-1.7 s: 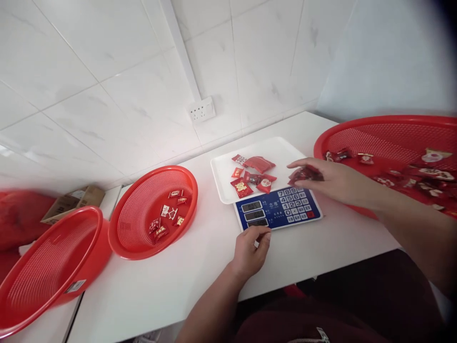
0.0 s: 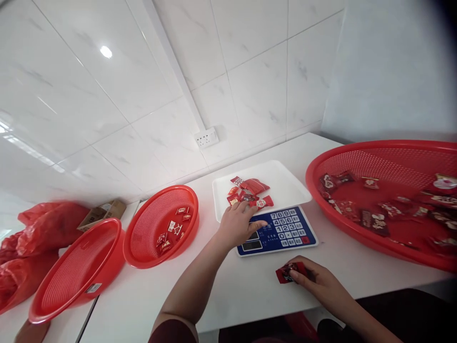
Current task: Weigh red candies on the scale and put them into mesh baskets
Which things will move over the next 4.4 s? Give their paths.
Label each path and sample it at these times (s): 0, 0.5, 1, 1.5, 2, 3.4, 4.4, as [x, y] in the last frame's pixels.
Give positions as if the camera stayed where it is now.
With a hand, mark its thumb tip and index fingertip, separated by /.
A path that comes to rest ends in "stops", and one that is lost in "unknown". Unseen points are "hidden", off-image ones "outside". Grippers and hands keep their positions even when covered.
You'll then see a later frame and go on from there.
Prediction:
orange-red wrapped candy: [233, 191] hidden hidden hidden hidden [231, 179] [231, 193]
left hand: [266, 223]/[259, 208] [267, 198]/[255, 178] [235, 180]/[237, 177] [233, 190]/[232, 185] [232, 190]/[231, 187] [233, 182]/[232, 183] [238, 199]/[238, 200]

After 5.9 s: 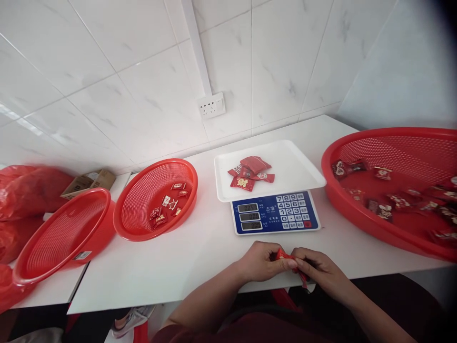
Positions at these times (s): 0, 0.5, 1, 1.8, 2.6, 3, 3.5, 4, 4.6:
small bunch of dark red candies: [301, 271] [335, 278] hidden hidden hidden hidden hidden hidden hidden
orange-red wrapped candy: [284, 256] [315, 256] hidden hidden hidden hidden hidden hidden hidden
red mesh basket: [64, 235] [64, 235] [64, 235] [64, 235] [64, 235] [55, 245] [100, 227] [157, 191] [158, 199]
left hand: [296, 263]/[283, 267] [290, 255]/[292, 270] [295, 261]/[299, 272] [205, 219]/[200, 208] [159, 202]/[151, 194] [109, 220]/[87, 222] [150, 200]/[139, 195] [188, 200]/[183, 193] [258, 190]/[250, 162]
right hand: [291, 257]/[301, 274] [320, 262]/[325, 280] [455, 207]/outside [296, 250]/[287, 245] stops

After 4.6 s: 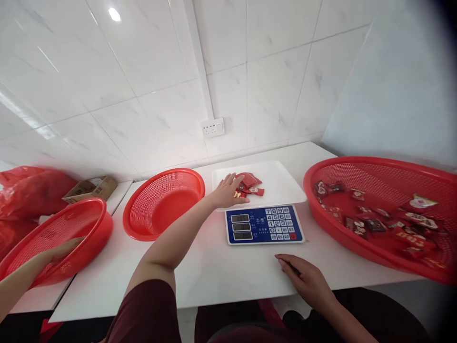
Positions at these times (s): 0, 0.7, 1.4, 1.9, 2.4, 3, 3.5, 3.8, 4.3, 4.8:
bunch of red candies with a plain red packet: [246, 186] [237, 171] [163, 212] stops
handful of small red and orange candies: hidden hidden hidden hidden [383, 218] [389, 193] [278, 172] [257, 171] [249, 178] [246, 186]
left hand: [250, 202]/[244, 178] [239, 166]/[241, 166] [198, 194]/[194, 183] [278, 264]/[286, 263] [274, 258]/[282, 258] [274, 256]/[281, 258] [273, 257]/[281, 259] stops

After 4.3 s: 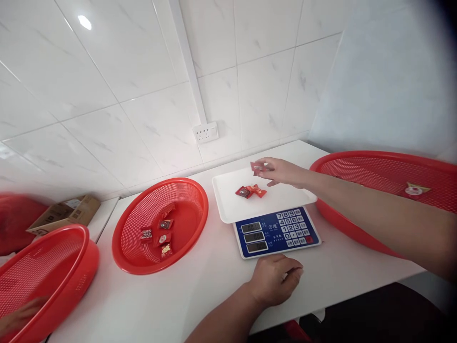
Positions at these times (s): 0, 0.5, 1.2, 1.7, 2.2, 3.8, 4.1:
handful of small red and orange candies: [255, 183] [252, 191] [249, 196] stops
right hand: [258, 175]/[253, 165] [261, 186]/[250, 182] [264, 194]/[251, 194] [275, 200]/[262, 201] [278, 200]/[258, 196] outside [403, 200]/[389, 198]

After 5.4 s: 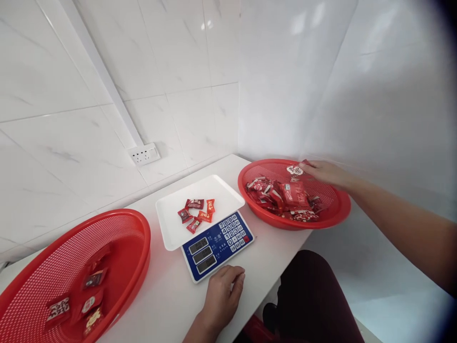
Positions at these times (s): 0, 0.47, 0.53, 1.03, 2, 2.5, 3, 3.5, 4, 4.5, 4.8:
dark red candy with white label: hidden [223, 190] [217, 190] [205, 205] [209, 205] stops
large red snack packet: [295, 195] [295, 195] [295, 195] [295, 195] [295, 195] [295, 195] [293, 189] [291, 183] [293, 191] [280, 205] [281, 210]

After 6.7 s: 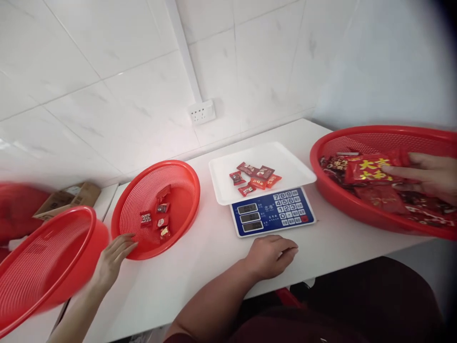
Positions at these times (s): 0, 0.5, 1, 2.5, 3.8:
red packet with yellow characters: hidden hidden [351, 155] [257, 173] [257, 173]
left hand: [294, 251]/[299, 249] [295, 252]/[298, 249] [295, 251]/[298, 249] [292, 242]/[295, 238] [235, 171]/[245, 164]

